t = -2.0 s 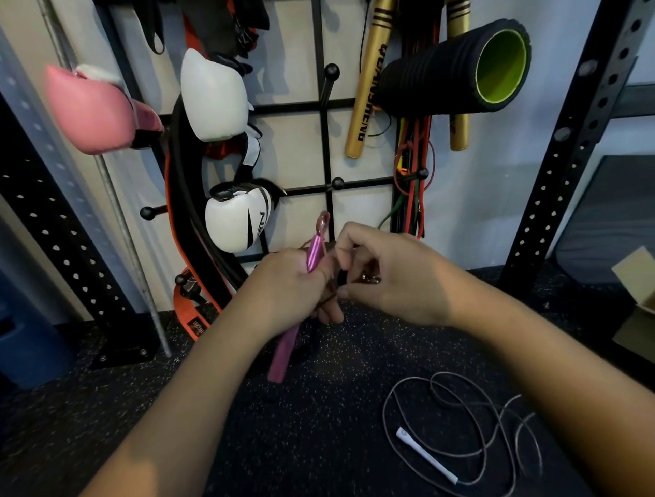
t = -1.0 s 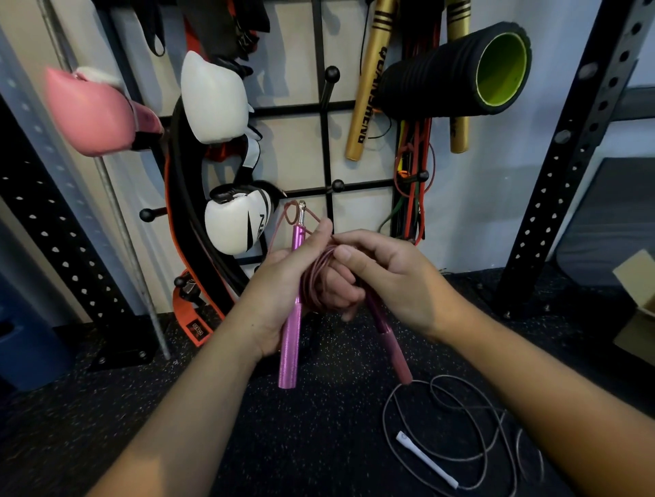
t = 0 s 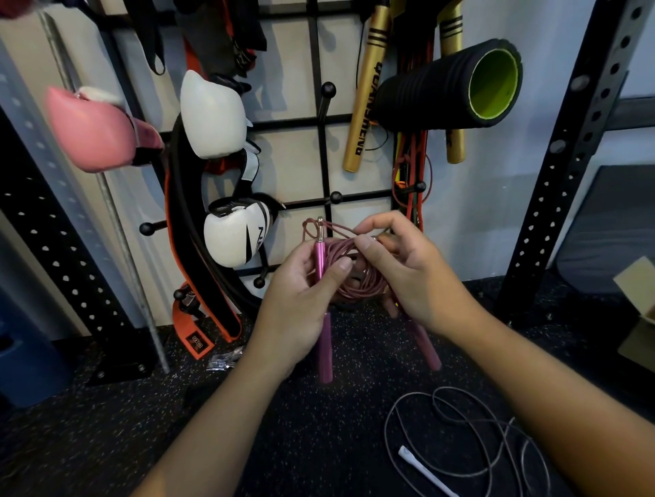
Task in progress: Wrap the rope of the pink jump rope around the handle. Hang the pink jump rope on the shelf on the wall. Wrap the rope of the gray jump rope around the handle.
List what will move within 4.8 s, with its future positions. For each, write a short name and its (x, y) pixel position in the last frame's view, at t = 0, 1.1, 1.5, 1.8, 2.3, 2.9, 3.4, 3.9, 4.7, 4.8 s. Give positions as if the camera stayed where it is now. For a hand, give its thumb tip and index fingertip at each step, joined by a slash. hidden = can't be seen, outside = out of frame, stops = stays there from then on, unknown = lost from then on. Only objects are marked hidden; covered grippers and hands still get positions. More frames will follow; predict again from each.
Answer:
pink jump rope: (356, 277) (357, 120) (336, 89) (332, 98) (327, 117) (324, 126) (326, 113) (318, 124) stops
left hand: (348, 258)/(349, 243) (346, 99)/(346, 89) (327, 74)/(328, 68) (320, 79)/(322, 78) (312, 105)/(313, 106) (309, 120)/(308, 129) (314, 105)/(311, 113) (366, 78)/(363, 89) (444, 378)/(441, 373) (445, 408)/(442, 401)
right hand: (362, 240)/(359, 234) (372, 99)/(362, 94) (348, 73)/(342, 68) (341, 81)/(336, 77) (332, 103)/(331, 100) (330, 114)/(334, 116) (354, 91)/(354, 95) (411, 42)/(409, 47) (472, 378)/(468, 383) (467, 406)/(463, 410)

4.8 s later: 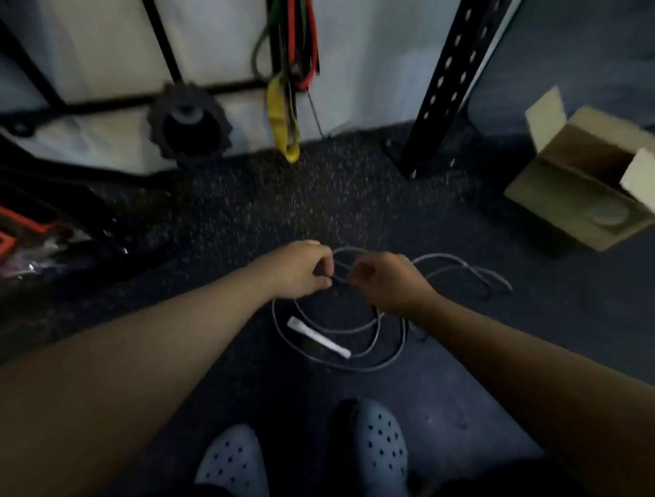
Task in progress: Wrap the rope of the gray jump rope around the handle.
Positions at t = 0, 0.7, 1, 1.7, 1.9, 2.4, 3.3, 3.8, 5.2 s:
gray jump rope with white handle: (363, 323) (361, 303) (341, 307) hidden hidden hidden hidden hidden hidden
left hand: (331, 283)/(329, 275) (303, 323)/(318, 318) (290, 258)/(291, 259) unknown
right hand: (357, 276)/(353, 280) (339, 336)/(343, 329) (332, 259)/(335, 257) unknown

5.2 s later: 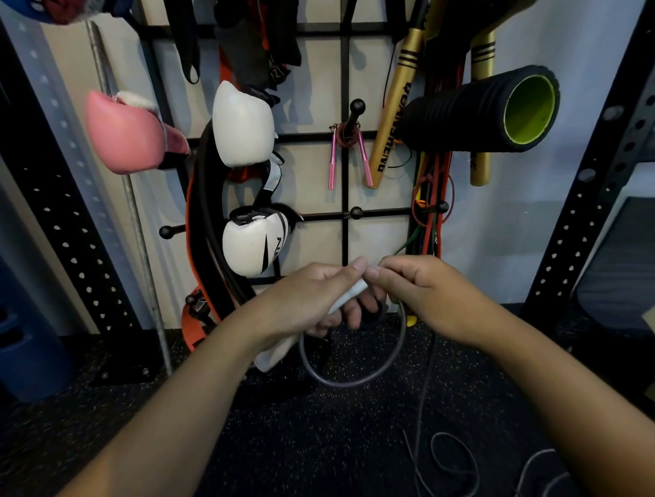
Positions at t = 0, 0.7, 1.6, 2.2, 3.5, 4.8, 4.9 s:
gray jump rope with white handle: (348, 318) (335, 243) (346, 323) (345, 270) (349, 338) (345, 295) (353, 302)
left hand: (364, 257)/(375, 301) (291, 208)/(318, 228) (383, 335)/(377, 314) (332, 218)/(353, 232) (379, 285)/(367, 306) (367, 319)/(373, 241) (377, 334)/(379, 269)
right hand: (368, 272)/(379, 303) (366, 252)/(353, 275) (360, 308)/(365, 291) (436, 203)/(399, 260) (358, 252)/(372, 266) (355, 300)/(368, 306) (352, 301)/(366, 290)

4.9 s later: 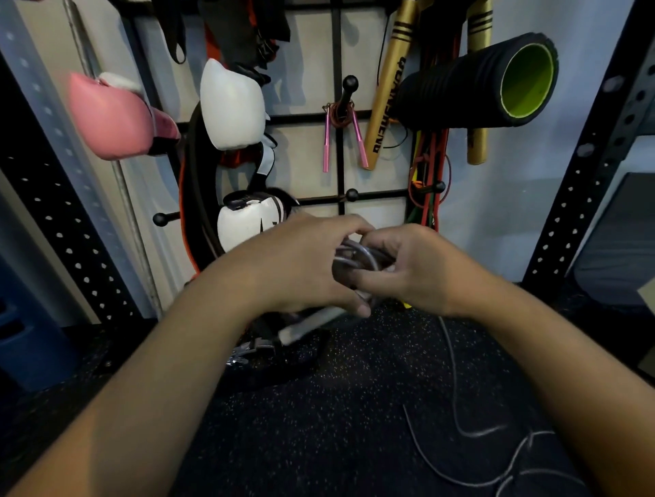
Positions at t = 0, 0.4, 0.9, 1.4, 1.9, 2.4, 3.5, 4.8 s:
gray jump rope with white handle: (346, 279) (345, 311) (346, 229) (358, 251) (360, 314) (353, 249) (332, 301) (347, 223)
left hand: (371, 310)/(372, 246) (387, 295)/(382, 278) (324, 184)/(329, 198) (334, 207)/(298, 151) (393, 295)/(382, 286) (331, 189)/(335, 215) (375, 318)/(379, 228) (311, 194)/(328, 202)
right hand: (345, 278)/(360, 267) (347, 248)/(375, 246) (403, 179)/(365, 235) (371, 205)/(375, 242) (352, 234)/(359, 248) (432, 180)/(407, 253) (346, 288)/(358, 292) (373, 201)/(357, 226)

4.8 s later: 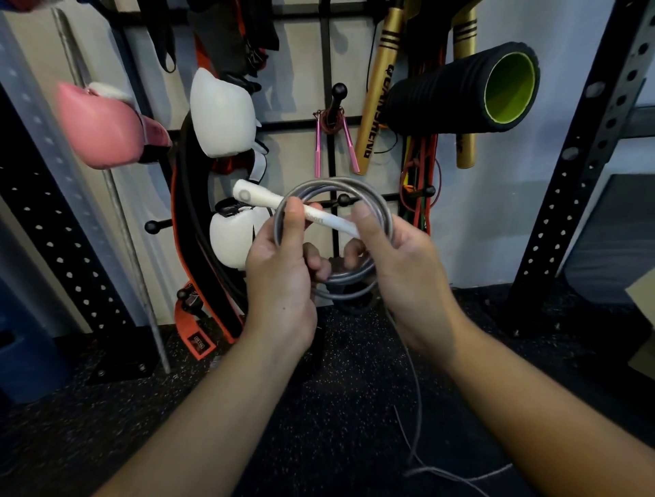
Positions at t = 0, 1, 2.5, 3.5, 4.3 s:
gray jump rope with white handle: (334, 231) (344, 321) (341, 266) (344, 247) (340, 339)
left hand: (297, 203)/(314, 210) (372, 276)/(358, 288) (341, 245)/(319, 185) (347, 213)/(343, 226) (377, 315)/(373, 290)
right hand: (358, 209)/(344, 233) (340, 238)/(345, 244) (367, 264)/(374, 268) (395, 186)/(367, 256) (328, 263)/(341, 264)

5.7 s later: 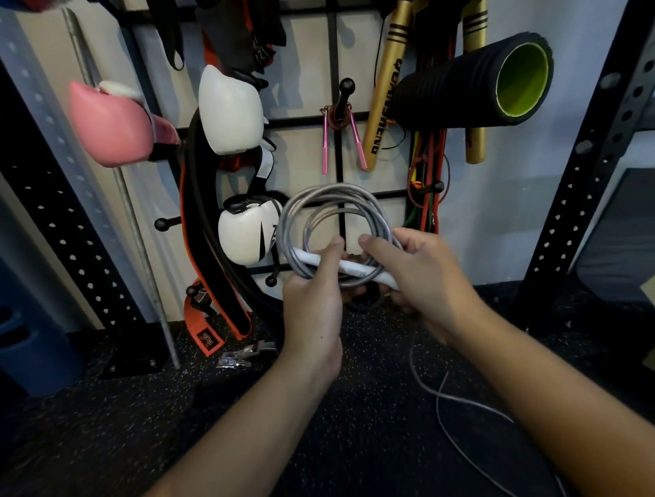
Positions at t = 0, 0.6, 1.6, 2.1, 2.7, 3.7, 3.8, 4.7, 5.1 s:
gray jump rope with white handle: (334, 238) (347, 317) (358, 245) (363, 318) (354, 299) (344, 230) (357, 221) (349, 326) (348, 279)
left hand: (344, 241)/(345, 254) (397, 325)/(388, 236) (332, 197)/(305, 201) (376, 323)/(361, 254) (356, 256)/(361, 266) (354, 238)/(353, 238) (360, 230)/(338, 208) (383, 314)/(378, 291) (361, 244)/(351, 235)
right hand: (362, 238)/(365, 262) (355, 288)/(365, 270) (368, 218)/(364, 234) (346, 281)/(349, 246) (408, 201)/(382, 234) (372, 237)/(368, 256) (386, 230)/(387, 248) (348, 265)/(379, 257) (418, 181)/(383, 249)

